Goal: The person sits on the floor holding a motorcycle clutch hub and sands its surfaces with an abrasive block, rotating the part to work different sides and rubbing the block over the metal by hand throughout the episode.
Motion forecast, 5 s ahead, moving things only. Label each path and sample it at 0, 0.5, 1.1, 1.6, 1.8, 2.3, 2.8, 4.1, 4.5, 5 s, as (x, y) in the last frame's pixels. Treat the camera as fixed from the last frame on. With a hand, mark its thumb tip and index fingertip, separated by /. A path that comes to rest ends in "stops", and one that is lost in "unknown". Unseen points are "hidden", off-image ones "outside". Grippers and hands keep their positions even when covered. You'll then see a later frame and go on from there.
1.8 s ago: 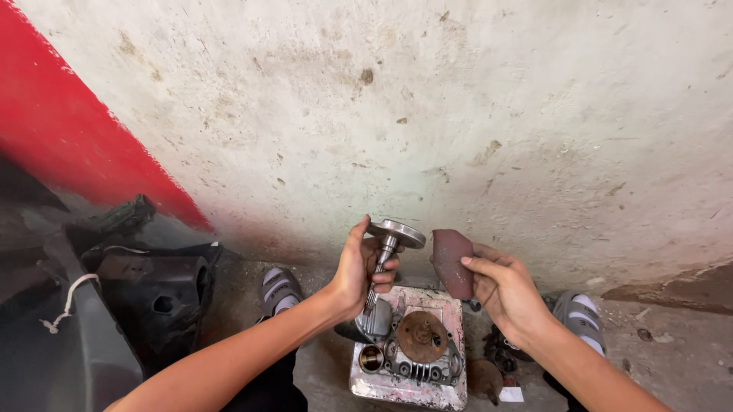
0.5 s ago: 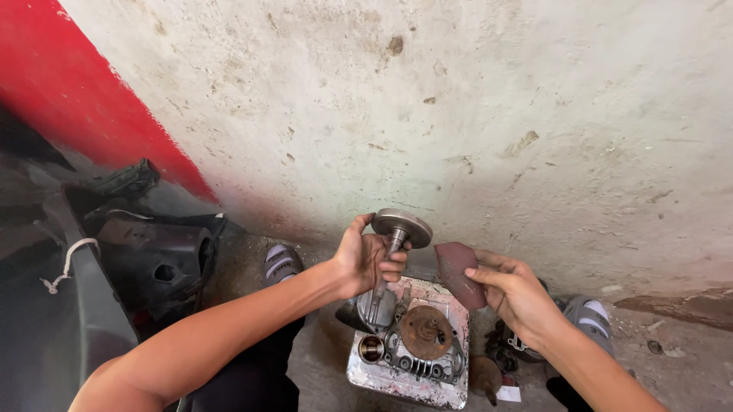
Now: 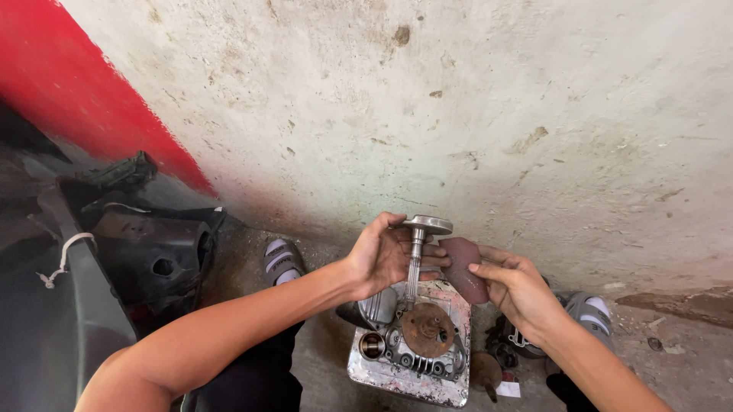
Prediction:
steel hub disc with splined shaft: (419, 237) (430, 240) (433, 239) (427, 243) (424, 246) (428, 236) (427, 240) outside (413, 385) (395, 342)
piece of reddish sandpaper: (463, 269) (467, 268) (473, 267) (471, 270) (469, 271) (474, 266) (479, 264) outside (470, 354) (449, 314)
left hand: (402, 214)/(443, 235) (414, 218)/(452, 234) (409, 212)/(460, 234) (404, 212)/(450, 252) (403, 212)/(447, 250) (406, 213)/(454, 244) (404, 215)/(442, 238) (361, 407)/outside (372, 351)/(419, 364) (354, 315)/(415, 327)
right hand: (476, 265)/(463, 252) (477, 264)/(464, 251) (480, 262)/(466, 249) (481, 264)/(468, 251) (480, 264)/(466, 252) (484, 262)/(472, 249) (492, 261)/(479, 247) outside (470, 382)/(468, 353) (442, 347)/(450, 311)

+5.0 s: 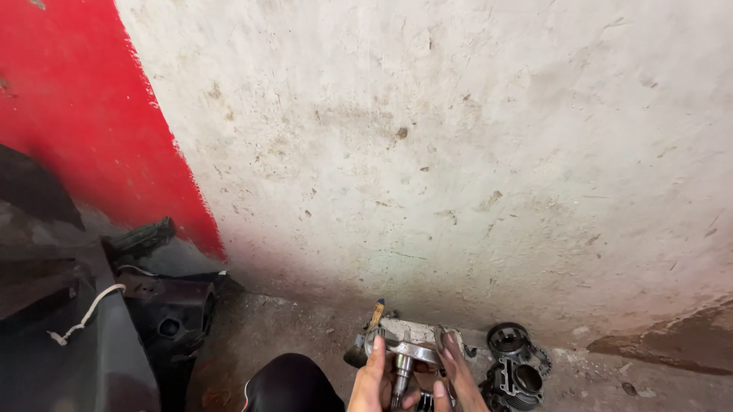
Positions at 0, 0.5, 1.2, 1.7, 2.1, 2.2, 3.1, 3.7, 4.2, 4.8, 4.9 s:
steel hub disc with splined shaft: (405, 362) (415, 287) (391, 266) (396, 274) (390, 279) (390, 282) (395, 277) (387, 291) (385, 285) (386, 304) (387, 298)
piece of reddish sandpaper: (444, 347) (441, 272) (413, 257) (414, 257) (405, 269) (407, 270) (412, 262) (404, 276) (415, 280) (404, 282) (405, 284)
left hand: (373, 340)/(420, 350) (395, 266)/(425, 298) (370, 253)/(392, 280) (374, 260)/(396, 287) (372, 267)/(396, 293) (374, 267)/(397, 293) (371, 267)/(395, 298) (368, 277)/(395, 305) (355, 272)/(389, 295) (367, 284)/(397, 309) (366, 284)/(399, 307)
right hand: (441, 376)/(445, 344) (456, 309)/(449, 276) (420, 279)/(409, 256) (418, 281)/(408, 260) (420, 298)/(403, 272) (421, 299)/(403, 272) (421, 287)/(406, 261) (414, 298)/(398, 274) (424, 302)/(407, 280) (410, 305)/(392, 285) (413, 305)/(395, 287)

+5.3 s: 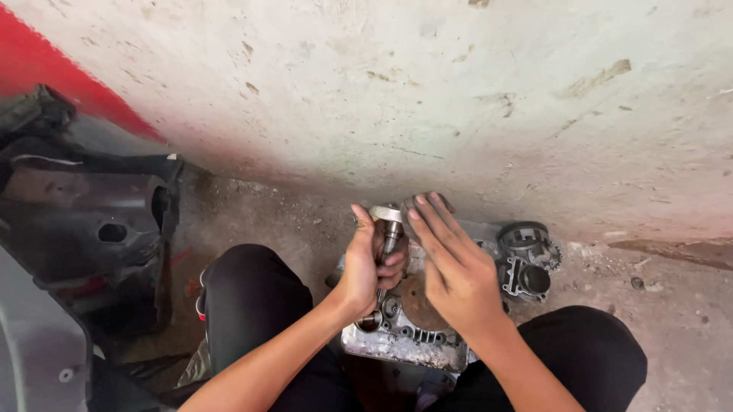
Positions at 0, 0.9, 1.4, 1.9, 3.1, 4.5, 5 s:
steel hub disc with splined shaft: (391, 225) (385, 216) (382, 219) (385, 214) (387, 229) (413, 236) (434, 229)
piece of reddish sandpaper: (424, 211) (425, 213) (417, 202) (421, 211) (446, 197) (393, 224) (417, 203)
left hand: (352, 204)/(394, 244) (345, 198)/(396, 232) (346, 198)/(397, 235) (342, 193)/(406, 222) (355, 203)/(398, 240) (370, 203)/(410, 253) (399, 202)/(425, 245)
right hand: (433, 244)/(411, 208) (418, 263)/(403, 221) (416, 255)/(397, 215) (424, 256)/(404, 219) (445, 215)/(446, 191) (445, 242)/(417, 246) (467, 238)/(426, 216)

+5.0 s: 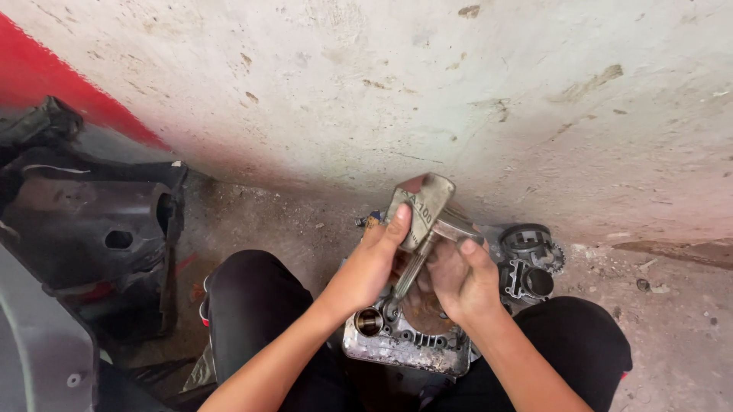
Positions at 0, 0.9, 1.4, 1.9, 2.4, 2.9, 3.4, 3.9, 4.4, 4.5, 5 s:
steel hub disc with splined shaft: (438, 235) (482, 275) (473, 250) (469, 247) (472, 265) (466, 258) (485, 267) (490, 267) (500, 261) (495, 265) (501, 262)
piece of reddish sandpaper: (419, 208) (489, 237) (504, 211) (498, 211) (472, 241) (468, 225) (494, 246) (508, 237) (505, 255) (511, 230) (501, 257)
left hand: (400, 208)/(428, 251) (501, 294)/(535, 248) (479, 259)/(507, 214) (465, 257)/(496, 216) (450, 283)/(466, 242) (450, 289)/(462, 233) (466, 289)/(487, 246) (474, 290)/(501, 242) (471, 298)/(500, 256) (476, 289)/(507, 239) (479, 298)/(501, 257)
right hand: (469, 243)/(430, 221) (501, 214)/(455, 203) (513, 218)/(463, 236) (506, 223)/(463, 238) (520, 233)/(449, 240) (513, 237)/(448, 248) (536, 233)/(470, 237) (540, 236)/(475, 239) (548, 235)/(487, 237) (546, 238)/(481, 251) (553, 236)/(491, 230)

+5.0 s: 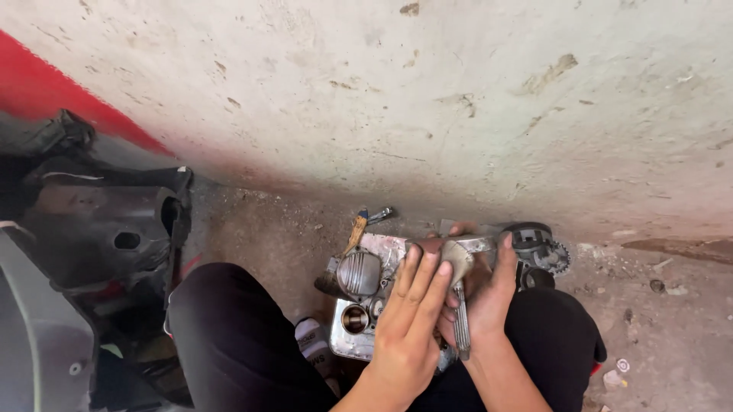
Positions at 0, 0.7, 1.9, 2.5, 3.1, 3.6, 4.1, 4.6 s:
steel hub disc with splined shaft: (464, 263) (462, 271) (453, 271) (450, 266) (440, 276) (444, 270) (447, 271) (443, 266)
piece of reddish sandpaper: (449, 257) (455, 252) (445, 245) (442, 237) (424, 234) (392, 245) (443, 249) (437, 235)
left hand: (431, 300)/(444, 257) (431, 299)/(450, 253) (429, 300)/(439, 252) (423, 302)/(435, 250) (402, 293)/(411, 239) (383, 283)/(387, 242) (417, 300)/(435, 255) (415, 301)/(429, 246)
right hand: (514, 236)/(454, 231) (506, 237)/(455, 228) (501, 239)/(446, 236) (498, 242)/(455, 230) (492, 251)/(441, 246) (502, 238)/(440, 242) (491, 234)/(436, 239) (492, 240)/(437, 231)

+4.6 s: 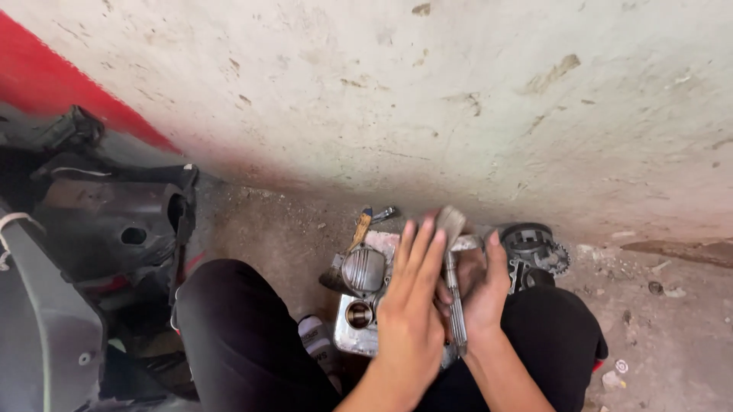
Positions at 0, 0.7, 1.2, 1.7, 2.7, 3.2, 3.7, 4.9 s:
steel hub disc with splined shaft: (451, 257) (461, 268) (435, 257) (449, 246) (451, 250) (449, 252) (452, 245) (455, 248)
piece of reddish sandpaper: (447, 225) (457, 241) (430, 215) (430, 229) (436, 223) (439, 221) (449, 275) (435, 226)
left hand: (424, 290)/(439, 235) (436, 294)/(450, 245) (413, 283)/(426, 226) (415, 290)/(425, 235) (422, 288)/(432, 235) (422, 290)/(432, 235) (398, 316)/(423, 274) (420, 287)/(432, 235)
right hand: (499, 232)/(445, 224) (502, 228)/(448, 225) (472, 236)/(429, 243) (490, 224)/(429, 230) (491, 228)/(432, 239) (490, 229)/(438, 231) (506, 226)/(448, 230) (501, 227)/(446, 237)

